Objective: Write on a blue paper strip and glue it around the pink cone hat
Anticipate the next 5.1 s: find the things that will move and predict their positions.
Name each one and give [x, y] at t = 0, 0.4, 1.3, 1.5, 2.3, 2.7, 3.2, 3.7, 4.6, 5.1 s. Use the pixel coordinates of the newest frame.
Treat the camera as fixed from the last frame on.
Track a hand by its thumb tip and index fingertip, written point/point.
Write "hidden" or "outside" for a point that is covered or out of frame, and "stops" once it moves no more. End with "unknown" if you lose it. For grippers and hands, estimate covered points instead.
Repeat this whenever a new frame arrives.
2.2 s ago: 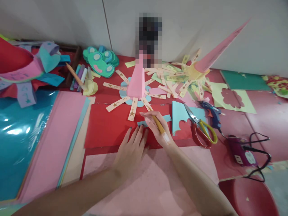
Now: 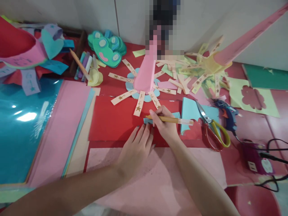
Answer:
left hand: [152, 142]/[151, 131] [150, 141]/[146, 127] [149, 140]/[146, 127] [149, 140]/[146, 127] [149, 140]/[146, 127] stops

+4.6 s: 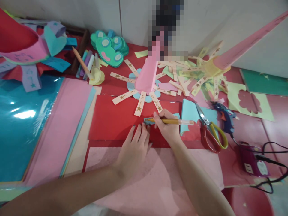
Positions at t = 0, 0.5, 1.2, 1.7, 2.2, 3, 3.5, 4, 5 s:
yellow pen with clear cap: [170, 121] [172, 120] [183, 122] [197, 120] [178, 122] [170, 120] [169, 120] [171, 121] [174, 120]
left hand: [150, 140]/[148, 127] [150, 141]/[148, 129] [154, 144]/[152, 128] [155, 145]/[156, 130] [155, 144]/[155, 130] [154, 143]/[152, 130] stops
right hand: [154, 113]/[160, 123] [157, 111]/[161, 121] [174, 108]/[171, 110] [193, 103]/[188, 105] [161, 108]/[165, 115] [153, 112]/[160, 122] [152, 113]/[160, 123] [153, 113]/[160, 122] [157, 112]/[162, 121]

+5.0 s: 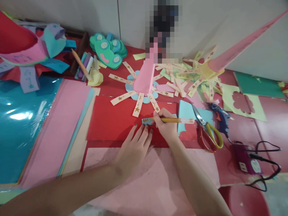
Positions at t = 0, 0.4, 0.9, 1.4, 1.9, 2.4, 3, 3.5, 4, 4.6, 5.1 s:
yellow pen with clear cap: [171, 120] [169, 121] [170, 121] [170, 121] [170, 120] [193, 120] [192, 120] [192, 120] [191, 120] [189, 121] [185, 123]
right hand: [154, 112]/[160, 122] [154, 112]/[159, 122] [155, 112]/[160, 122] [154, 113]/[160, 122] [155, 113]/[161, 122] [179, 104]/[174, 110] [181, 103]/[180, 106] [182, 103]/[180, 105] [181, 103]/[179, 106] [179, 103]/[178, 105] [171, 106]/[170, 108]

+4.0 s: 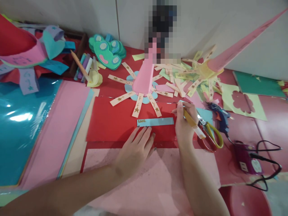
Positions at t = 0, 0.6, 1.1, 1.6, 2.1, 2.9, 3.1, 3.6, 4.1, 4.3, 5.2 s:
yellow pen with clear cap: [191, 120] [188, 121] [184, 124] [171, 120] [171, 122] [167, 121] [168, 121] [168, 120] [168, 120] [168, 120] [173, 119]
right hand: [180, 103]/[179, 106] [178, 103]/[177, 106] [171, 106]/[170, 108] [154, 112]/[151, 118] [152, 114]/[157, 118] [150, 114]/[157, 123] [151, 114]/[158, 122] [150, 115]/[157, 123] [152, 114]/[159, 122] [153, 113]/[158, 122] [156, 113]/[161, 121]

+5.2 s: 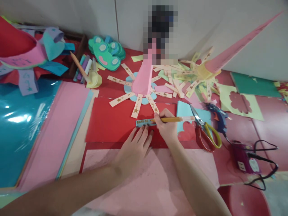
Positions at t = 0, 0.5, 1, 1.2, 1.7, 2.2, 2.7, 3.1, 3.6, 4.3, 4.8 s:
yellow pen with clear cap: [172, 119] [169, 120] [171, 120] [169, 120] [171, 120] [171, 120] [172, 119] [171, 120] [185, 117] [195, 116] [190, 119]
blue paper strip: [153, 122] [154, 122] [154, 122] [154, 122] [154, 122] [154, 122] [154, 122] [154, 121] [154, 122] [152, 122] [147, 123]
right hand: [155, 113]/[161, 122] [153, 114]/[160, 122] [154, 114]/[161, 122] [155, 113]/[161, 122] [155, 114]/[161, 122] [157, 113]/[162, 121] [157, 113]/[162, 121] [156, 114]/[162, 122] [166, 109]/[172, 118] [178, 104]/[179, 114] [172, 106]/[172, 115]

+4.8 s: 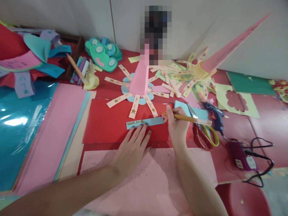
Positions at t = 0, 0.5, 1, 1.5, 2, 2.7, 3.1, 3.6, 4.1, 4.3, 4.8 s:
yellow pen with clear cap: [186, 118] [182, 124] [167, 122] [165, 120] [166, 120] [165, 121] [167, 120] stops
right hand: [168, 106]/[169, 115] [161, 110]/[164, 119] [149, 114]/[155, 121] [149, 114]/[156, 122] [150, 114]/[156, 122] [150, 115]/[157, 123] [151, 114]/[158, 122] [152, 114]/[159, 122] stops

